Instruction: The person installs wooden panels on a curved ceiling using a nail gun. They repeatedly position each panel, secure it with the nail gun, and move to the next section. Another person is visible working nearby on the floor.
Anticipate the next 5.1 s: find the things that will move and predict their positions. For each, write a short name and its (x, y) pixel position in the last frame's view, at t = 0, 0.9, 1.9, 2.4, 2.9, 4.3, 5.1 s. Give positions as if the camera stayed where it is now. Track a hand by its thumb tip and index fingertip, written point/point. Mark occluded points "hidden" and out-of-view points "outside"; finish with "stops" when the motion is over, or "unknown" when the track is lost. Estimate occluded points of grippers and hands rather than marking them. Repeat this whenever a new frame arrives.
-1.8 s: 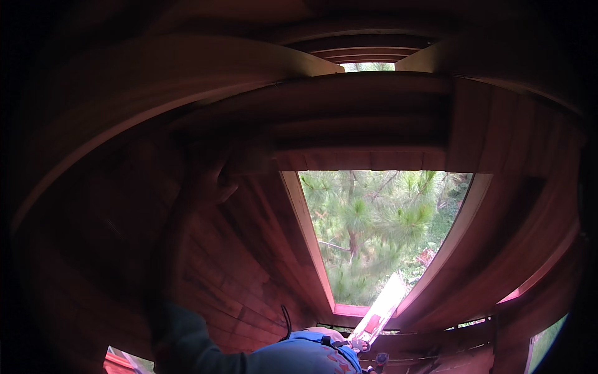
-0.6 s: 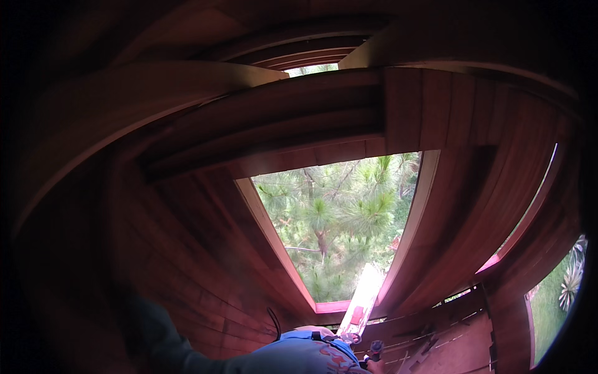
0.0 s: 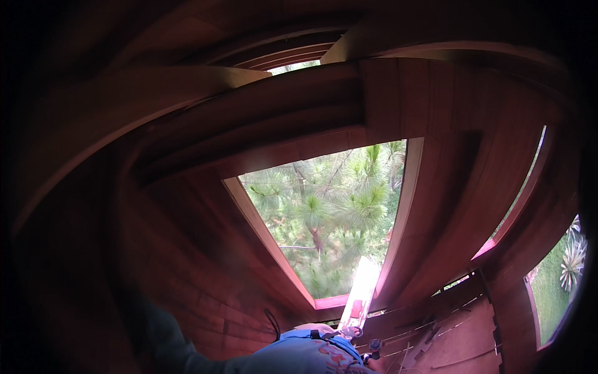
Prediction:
pneumatic nail gun: (375, 348) (371, 356) (367, 353) stops
left hand: (148, 137)/(135, 121) (324, 117)/(318, 100) (328, 110)/(320, 94) (331, 110)/(321, 95) (330, 108)/(323, 94) (330, 110)/(323, 91) (328, 111)/(320, 96)
right hand: (370, 359)/(374, 358) (365, 366)/(371, 366) (362, 363)/(369, 364) (355, 362)/(362, 366) stops

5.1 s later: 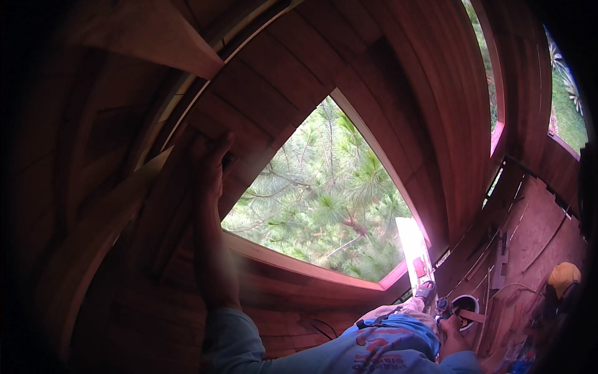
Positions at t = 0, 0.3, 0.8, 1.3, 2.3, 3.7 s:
pneumatic nail gun: (444, 308) (445, 306) (444, 306) (436, 279) (362, 196) (365, 210)
short reddish wooden panel: (230, 126) (232, 125) (232, 126) (232, 123) (242, 121) (239, 122)
left hand: (231, 134)/(221, 126) (231, 134)/(222, 127) (231, 135)/(219, 126) (233, 133)/(218, 126) (242, 127)/(236, 122) (240, 128)/(234, 123)
right hand: (439, 319)/(449, 317) (440, 319)/(449, 317) (440, 318)/(449, 314) (435, 293)/(438, 291) (347, 231)/(360, 227) (352, 244)/(364, 244)

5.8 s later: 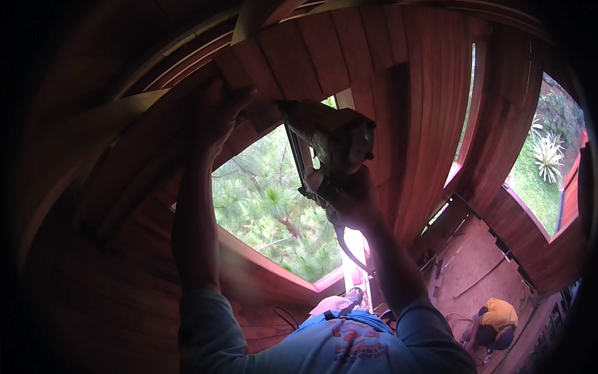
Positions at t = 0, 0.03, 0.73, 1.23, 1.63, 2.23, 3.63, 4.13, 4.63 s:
pneumatic nail gun: (327, 140) (327, 140) (328, 137) (330, 137) (308, 147) (308, 145) (303, 70) (290, 66) (313, 84)
left hand: (256, 87)/(246, 81) (256, 87)/(246, 81) (255, 86)/(245, 80) (255, 86)/(243, 80) (257, 86)/(247, 79) (256, 85)/(247, 79) (258, 89)/(255, 83) (259, 88)/(259, 82) (258, 87)/(254, 81)
right hand: (307, 176)/(317, 184) (308, 175)/(317, 184) (306, 174)/(307, 175) (307, 171)/(308, 172) (291, 191)/(295, 178) (291, 183)/(298, 185) (287, 108)/(297, 122) (279, 121)/(285, 117) (305, 136)/(308, 132)

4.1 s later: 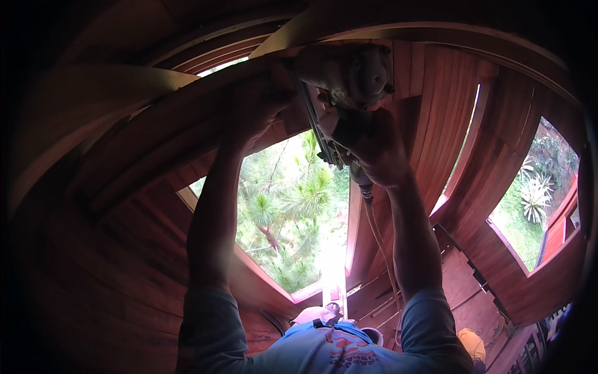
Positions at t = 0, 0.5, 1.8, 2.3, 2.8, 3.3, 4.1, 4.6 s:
pneumatic nail gun: (340, 84) (354, 104) (341, 238) (340, 244) (337, 246) (341, 244) (329, 245) (327, 246)
short reddish wooden panel: hidden hidden hidden (68, 189) (225, 129) (240, 103) (237, 102) (243, 100)
left hand: (293, 96)/(293, 91) (293, 95)/(289, 88) (103, 151)/(98, 139) (78, 207)/(70, 200) (217, 141)/(203, 121) (238, 108)/(226, 95) (234, 107)/(218, 92) (238, 105)/(226, 89)
right hand: (323, 128)/(324, 126) (340, 146)/(339, 144) (340, 265)/(343, 268) (336, 265)/(341, 275) (331, 265)/(336, 272) (333, 261)/(336, 268) (323, 261)/(324, 263) (321, 260)/(324, 263)

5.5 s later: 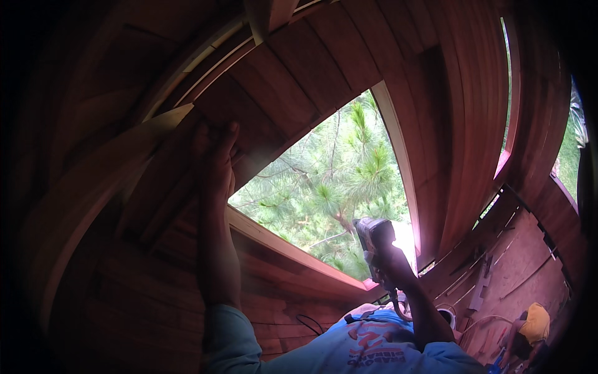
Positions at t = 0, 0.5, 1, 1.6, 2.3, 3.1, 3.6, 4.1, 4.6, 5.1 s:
pneumatic nail gun: (375, 239) (377, 239) (376, 238) (362, 193) (340, 179) (339, 164) (333, 165) (330, 170) (310, 179) (323, 133)
short reddish wooden panel: (240, 117) (240, 117) (240, 115) (242, 115) (252, 113) (259, 111) stops
left hand: (236, 124)/(223, 113) (234, 124)/(220, 113) (234, 124)/(221, 112) (238, 123)/(225, 114) (246, 121)/(235, 112) (251, 116)/(245, 111) stops
right hand: (368, 256)/(373, 257) (369, 256)/(375, 257) (369, 255)/(376, 259) (349, 230)/(357, 229) (322, 224)/(327, 203) (321, 222)/(330, 186) (318, 218)/(324, 192) (316, 219)/(321, 194) (304, 232)/(303, 204) (310, 183)/(317, 175)

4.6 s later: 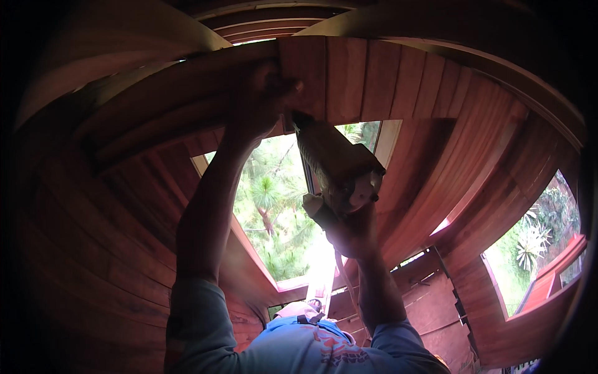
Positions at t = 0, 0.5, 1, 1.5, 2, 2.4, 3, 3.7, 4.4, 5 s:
pneumatic nail gun: (336, 166) (374, 136) (377, 93) (374, 92) (350, 90) (355, 99) (347, 256) (335, 315) (307, 350) (312, 345)
short reddish wooden panel: (303, 80) (301, 84) (303, 85) (301, 85) (292, 89) (294, 90) (320, 80) hidden hidden hidden
left hand: (301, 84)/(291, 75) (297, 84)/(290, 77) (300, 84)/(297, 76) (298, 87)/(294, 73) (294, 91)/(290, 73) (294, 88)/(290, 76) (278, 86)/(259, 66) (315, 240)/(319, 226) (304, 298)/(301, 295) (312, 296)/(303, 288)
right hand: (310, 211)/(315, 186) (345, 170)/(346, 166) (348, 126)/(354, 148) (339, 129)/(336, 117) (322, 128)/(322, 113) (327, 148)/(328, 125) (333, 268)/(338, 266) (327, 325)/(333, 325) (304, 354)/(317, 357) (307, 349)/(324, 353)

